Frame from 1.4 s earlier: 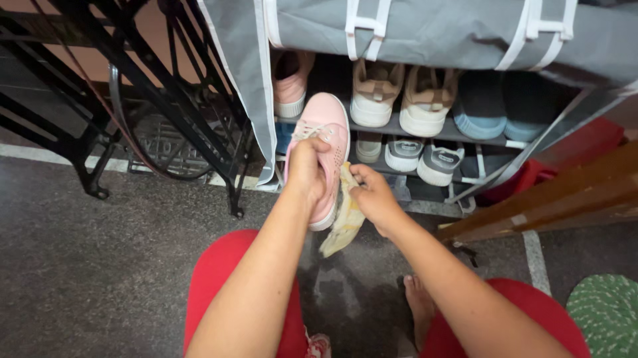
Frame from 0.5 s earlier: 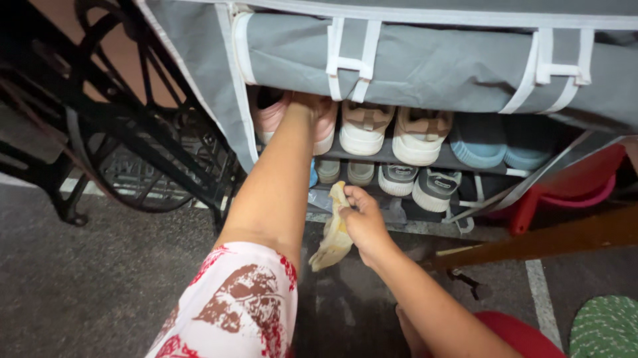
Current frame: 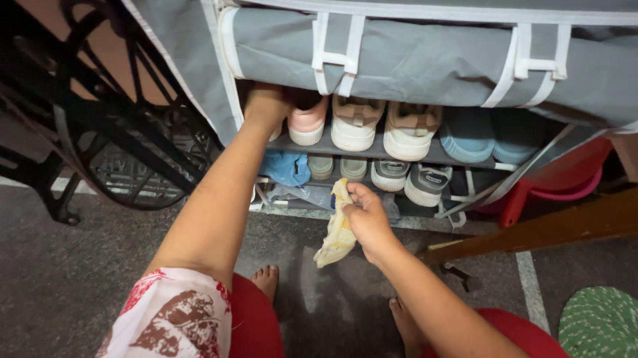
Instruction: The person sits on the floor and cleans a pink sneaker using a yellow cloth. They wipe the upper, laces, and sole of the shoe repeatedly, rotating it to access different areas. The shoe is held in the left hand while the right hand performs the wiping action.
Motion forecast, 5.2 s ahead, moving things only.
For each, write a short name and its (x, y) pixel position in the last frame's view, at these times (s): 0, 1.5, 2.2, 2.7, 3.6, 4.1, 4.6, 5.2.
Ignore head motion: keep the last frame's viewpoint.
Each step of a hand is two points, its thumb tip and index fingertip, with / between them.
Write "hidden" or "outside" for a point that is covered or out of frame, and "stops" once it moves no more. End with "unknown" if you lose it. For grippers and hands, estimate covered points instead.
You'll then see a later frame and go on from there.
pink sneaker: (271, 124) (335, 286) (341, 270) (362, 231) (360, 244) (362, 243) (363, 261) (358, 239)
yellow cloth: (338, 227) (344, 232) (350, 228) (392, 207) (393, 233) (352, 251) (379, 266) (376, 213)
left hand: (289, 95)/(284, 79) (332, 224)/(341, 232) (337, 219)/(340, 211) (365, 261)/(367, 238) (374, 251)/(384, 222) (332, 218)/(358, 211) (338, 217)/(376, 226) (359, 215)/(371, 215)
right hand: (342, 205)/(339, 189) (343, 234)/(335, 225) (364, 227)/(356, 220) (383, 217)/(385, 210) (390, 238)/(390, 237) (358, 258)/(351, 253) (363, 280)/(353, 269) (390, 224)/(382, 207)

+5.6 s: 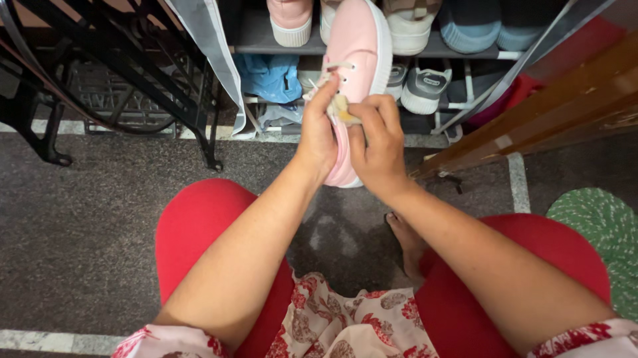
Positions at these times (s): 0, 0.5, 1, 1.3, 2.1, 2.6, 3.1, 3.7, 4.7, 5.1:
pink sneaker: (351, 87) (362, 106) (353, 99) (352, 94) (338, 83) (347, 83) (344, 83) (333, 83) (343, 78) (349, 94)
yellow cloth: (345, 111) (372, 77) (375, 73) (390, 100) (366, 74) (389, 62) (374, 83) (354, 110) (353, 171) (381, 92)
left hand: (331, 80)/(346, 77) (361, 99)/(373, 86) (374, 113)/(383, 112) (374, 119)/(373, 119) (346, 95)/(345, 64) (359, 105)/(361, 78) (356, 107)/(353, 81) (342, 102)/(334, 89) (340, 75)/(348, 66) (359, 86)/(368, 79)
right hand: (358, 127)/(352, 111) (383, 98)/(373, 81) (390, 87)/(375, 71) (405, 73)/(389, 58) (369, 104)/(364, 84) (390, 77)/(389, 51) (385, 76)/(379, 54) (363, 110)/(358, 88) (363, 121)/(357, 100) (388, 93)/(385, 68)

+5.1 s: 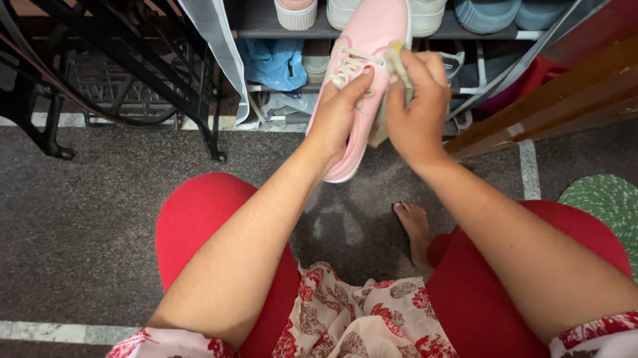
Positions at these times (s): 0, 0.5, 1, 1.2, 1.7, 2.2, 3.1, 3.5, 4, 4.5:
pink sneaker: (357, 82) (357, 80) (307, 60) (324, 67) (344, 75) (358, 90) (342, 81) (335, 75) (346, 87) (345, 88)
yellow cloth: (391, 80) (392, 79) (323, 139) (337, 172) (346, 109) (386, 76) (370, 95) (359, 117) (371, 111) (370, 111)
left hand: (367, 74)/(377, 66) (370, 77)/(381, 71) (286, 36)/(304, 29) (315, 45)/(328, 37) (333, 53)/(350, 51) (356, 70)/(372, 65) (329, 54)/(347, 49) (320, 51)/(340, 47) (336, 62)/(347, 57) (336, 64)/(349, 60)
right hand: (398, 80)/(396, 53) (405, 71)/(401, 49) (329, 160)/(321, 139) (349, 136)/(342, 116) (362, 129)/(349, 110) (395, 86)/(389, 65) (371, 108)/(367, 91) (366, 123)/(361, 111) (374, 110)/(370, 101) (372, 111)/(370, 102)

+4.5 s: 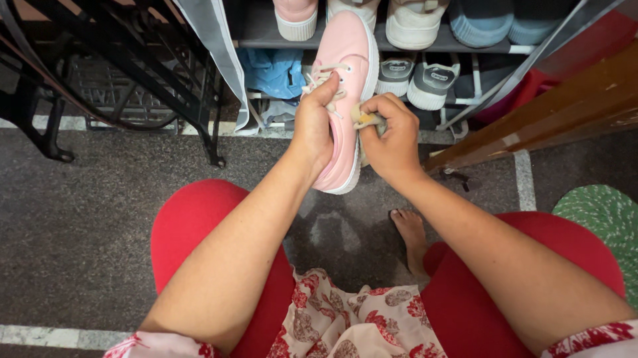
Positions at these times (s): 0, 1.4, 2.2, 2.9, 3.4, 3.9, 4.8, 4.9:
pink sneaker: (342, 97) (341, 99) (339, 95) (344, 97) (361, 105) (347, 111) (328, 118) (325, 120)
yellow cloth: (366, 120) (366, 122) (352, 117) (369, 114) (407, 96) (411, 114) (399, 141) (393, 150)
left hand: (333, 74)/(345, 70) (333, 76)/(344, 70) (336, 78)/(345, 73) (353, 90)/(364, 84) (382, 121)/(389, 113) (367, 147)/(365, 146) (333, 160)/(337, 151) (328, 156)/(341, 137)
right hand: (368, 120)/(365, 112) (366, 122)/(363, 114) (359, 128)/(354, 107) (372, 126)/(367, 102) (419, 81)/(419, 63) (438, 75)/(431, 52) (395, 100)/(396, 93) (391, 105)/(394, 96)

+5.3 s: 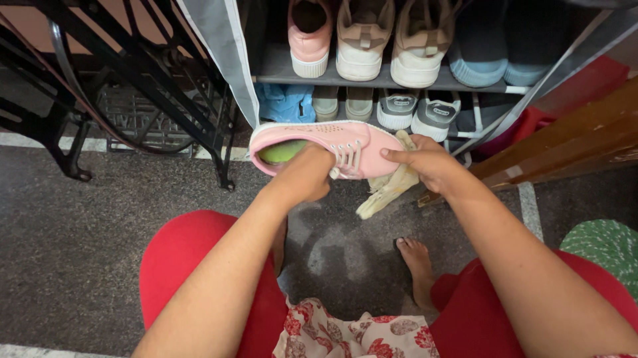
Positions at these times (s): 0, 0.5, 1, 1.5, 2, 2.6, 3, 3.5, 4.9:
pink sneaker: (331, 149) (335, 141) (338, 138) (336, 139) (327, 141) (318, 146) (324, 142) (321, 137) (336, 152)
yellow cloth: (392, 184) (395, 177) (402, 168) (408, 156) (396, 165) (390, 167) (398, 170) (409, 168) (425, 183)
left hand: (318, 178)/(324, 173) (334, 157)/(331, 142) (346, 160)/(350, 153) (355, 152)/(357, 145) (357, 159)/(360, 150) (351, 164)/(352, 152) (353, 164)/(357, 157) (350, 162)/(354, 163) (347, 177)/(352, 168)
right hand: (383, 151)/(392, 143) (393, 143)/(396, 134) (401, 142)/(402, 122) (402, 130)/(415, 104) (415, 122)/(409, 111) (410, 126)/(403, 120) (416, 121)/(404, 116) (424, 124)/(412, 123) (399, 139)/(398, 134)

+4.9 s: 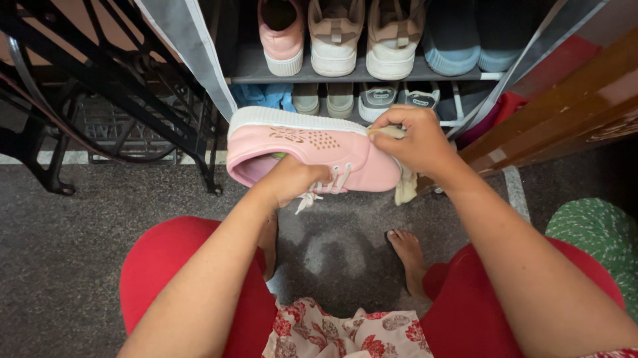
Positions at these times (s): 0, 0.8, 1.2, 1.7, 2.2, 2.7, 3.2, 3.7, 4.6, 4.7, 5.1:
pink sneaker: (314, 152) (309, 151) (311, 152) (310, 152) (313, 158) (313, 157) (308, 155) (302, 144) (318, 144) (318, 147) (315, 157)
yellow cloth: (404, 177) (397, 177) (396, 182) (395, 183) (396, 189) (401, 186) (402, 186) (399, 179) (369, 156) (362, 156) (345, 153)
left hand: (327, 176)/(332, 167) (317, 164)/(324, 156) (320, 167)/(326, 159) (318, 165)/(324, 154) (322, 171)/(331, 161) (324, 171)/(331, 162) (320, 172)/(328, 163) (322, 160)/(326, 157) (356, 165)/(363, 161) (355, 173)/(360, 165) (347, 189)/(352, 180)
right hand: (374, 135)/(374, 129) (382, 136)/(375, 134) (381, 140)/(374, 136) (382, 141)/(375, 137) (376, 148)/(373, 145) (377, 147)/(373, 143) (378, 150)/(375, 149) (382, 139)/(380, 136) (368, 141)/(369, 134) (366, 143)/(361, 132) (344, 156)/(335, 145)

